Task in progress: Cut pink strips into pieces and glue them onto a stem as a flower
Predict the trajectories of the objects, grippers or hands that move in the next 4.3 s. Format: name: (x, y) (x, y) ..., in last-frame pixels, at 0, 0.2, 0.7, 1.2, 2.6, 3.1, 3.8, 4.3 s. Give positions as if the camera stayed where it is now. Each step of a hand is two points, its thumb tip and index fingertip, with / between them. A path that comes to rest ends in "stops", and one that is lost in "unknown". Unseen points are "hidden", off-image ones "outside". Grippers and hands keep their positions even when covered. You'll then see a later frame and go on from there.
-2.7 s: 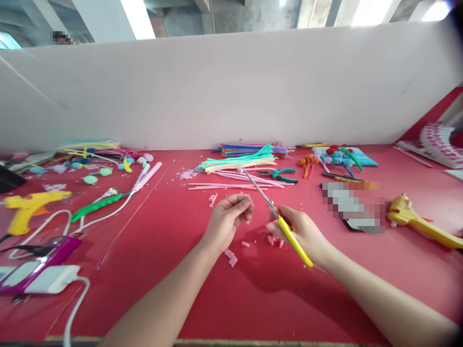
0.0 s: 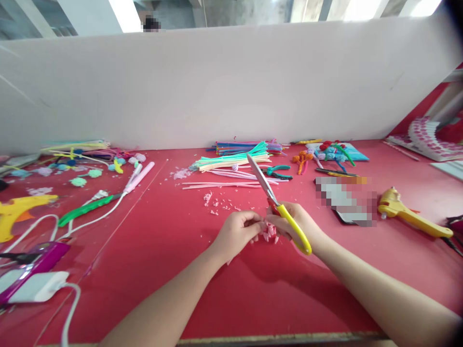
yellow-handled scissors: (279, 206) (282, 198) (285, 185) (264, 221) (302, 181) (297, 183) (293, 187) (306, 182)
left hand: (266, 223)/(266, 231) (257, 215)/(258, 221) (249, 204)/(250, 205) (230, 247)/(235, 239) (261, 201)/(257, 181) (249, 201)/(241, 177) (244, 188)/(232, 168) (221, 203)/(217, 180)
right hand: (271, 219)/(276, 225) (277, 212)/(282, 218) (277, 199)/(281, 203) (260, 233)/(263, 237) (291, 187)/(287, 193) (287, 191)/(283, 197) (284, 194)/(283, 200) (293, 186)/(288, 191)

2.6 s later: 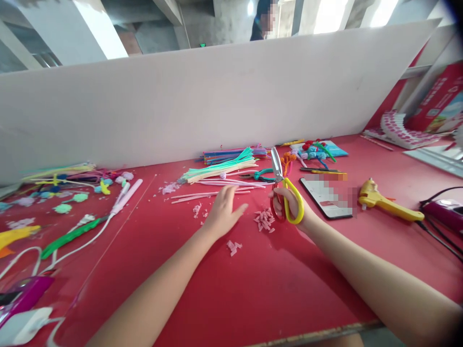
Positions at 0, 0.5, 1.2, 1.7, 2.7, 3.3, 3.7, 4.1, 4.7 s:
yellow-handled scissors: (284, 183) (280, 186) (277, 190) (288, 184) (274, 193) (260, 213) (260, 213) (257, 214) (254, 224)
left hand: (249, 208)/(243, 188) (239, 208)/(229, 186) (233, 196)/(220, 178) (211, 213)/(206, 191) (229, 245)/(234, 243) (217, 220)/(220, 210) (239, 245)/(242, 249) (235, 239)/(237, 240) (246, 244)/(245, 238)
right hand: (275, 191)/(273, 197) (272, 195)/(270, 201) (270, 198)/(270, 204) (277, 190)/(273, 195) (267, 203)/(268, 209) (258, 222)/(266, 226) (259, 221)/(263, 224) (259, 223)/(264, 226) (255, 233)/(258, 230)

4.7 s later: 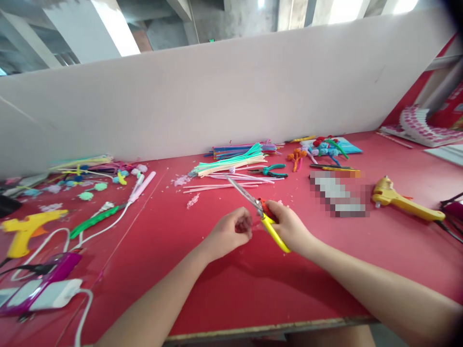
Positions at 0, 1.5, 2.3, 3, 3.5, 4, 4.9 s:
yellow-handled scissors: (263, 215) (268, 211) (264, 218) (263, 219) (264, 220) (264, 219) (271, 210)
small pink strip piece: (250, 229) (243, 208) (227, 202) (224, 199) (224, 199) (224, 199) (256, 224)
left hand: (255, 234)/(253, 229) (246, 213)/(246, 214) (231, 207)/(232, 208) (228, 205)/(228, 203) (228, 204)/(227, 203) (227, 204)/(228, 203) (255, 226)/(258, 233)
right hand: (263, 224)/(266, 221) (262, 219)/(269, 220) (263, 226)/(273, 220) (262, 227)/(273, 223) (262, 227)/(275, 224) (263, 228)/(276, 225) (260, 224)/(264, 227)

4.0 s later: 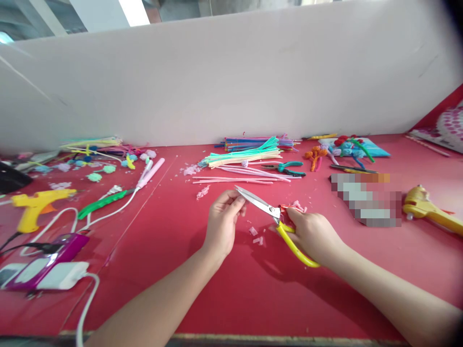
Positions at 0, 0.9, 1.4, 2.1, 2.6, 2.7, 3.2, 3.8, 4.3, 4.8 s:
yellow-handled scissors: (279, 219) (291, 210) (283, 217) (279, 215) (278, 216) (278, 216) (278, 216) (279, 215) (290, 210) (285, 211)
small pink strip piece: (241, 194) (273, 224) (273, 229) (247, 197) (241, 193) (241, 194) (241, 194) (246, 196) (276, 224) (274, 226)
left hand: (243, 200)/(244, 199) (273, 226)/(275, 234) (273, 233)/(274, 236) (248, 201)/(247, 201) (244, 199)/(243, 199) (244, 199)/(243, 199) (243, 199)/(244, 198) (248, 200)/(249, 199) (276, 228)/(277, 235) (276, 229)/(275, 234)
right hand: (278, 228)/(291, 226) (278, 224)/(281, 228) (279, 229)/(284, 232) (277, 224)/(290, 224) (278, 225)/(288, 220) (278, 225)/(289, 221) (278, 226)/(289, 223) (279, 222)/(292, 225) (281, 225)/(283, 227) (281, 224)/(285, 229)

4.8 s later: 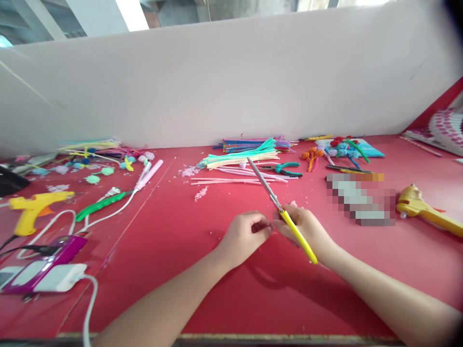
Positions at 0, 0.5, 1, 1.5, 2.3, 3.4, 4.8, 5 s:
yellow-handled scissors: (282, 211) (280, 213) (277, 216) (275, 217) (275, 217) (277, 213) (275, 218) (275, 217)
small pink strip piece: (271, 226) (254, 205) (244, 196) (237, 193) stops
left hand: (273, 229)/(272, 234) (256, 208)/(257, 211) (244, 200)/(244, 198) (240, 199)/(240, 196) (239, 198)/(240, 196) (242, 199)/(243, 197) stops
right hand: (278, 224)/(282, 229) (275, 224)/(285, 227) (276, 225)/(287, 225) (275, 226)/(286, 222) stops

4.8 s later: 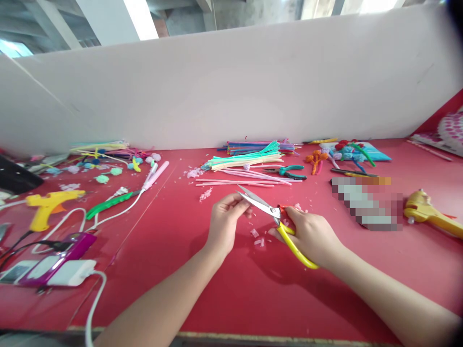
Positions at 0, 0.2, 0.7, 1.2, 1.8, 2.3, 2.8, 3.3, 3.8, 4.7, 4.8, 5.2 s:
yellow-handled scissors: (279, 220) (279, 219) (279, 220) (279, 219) (290, 210) (299, 206) (293, 204) (291, 206) (287, 212) (287, 215) stops
small pink strip piece: (245, 196) (243, 195) (241, 195) (242, 195) (259, 203) (278, 223) hidden hidden hidden hidden hidden hidden
small pink strip piece: hidden hidden hidden hidden hidden hidden hidden hidden (264, 231) (272, 230) stops
left hand: (249, 202)/(251, 201) (247, 202)/(247, 200) (246, 200)/(246, 199) (246, 200)/(246, 199) (259, 207)/(263, 209) (274, 223)/(276, 232) (252, 215)/(256, 214) (264, 244)/(263, 244) (264, 233)/(264, 236) (270, 234)/(263, 244) (270, 235)/(268, 236) (270, 231)/(272, 235)
right hand: (277, 228)/(288, 225) (278, 227)/(289, 223) (278, 226)/(290, 224) (279, 226)/(292, 226) (281, 217)/(286, 222) (287, 218)/(290, 227) (297, 209)/(303, 215) (292, 211)/(299, 213) (289, 220)/(293, 223) (283, 227)/(286, 229) (283, 229)/(286, 231) (278, 229)/(282, 232)

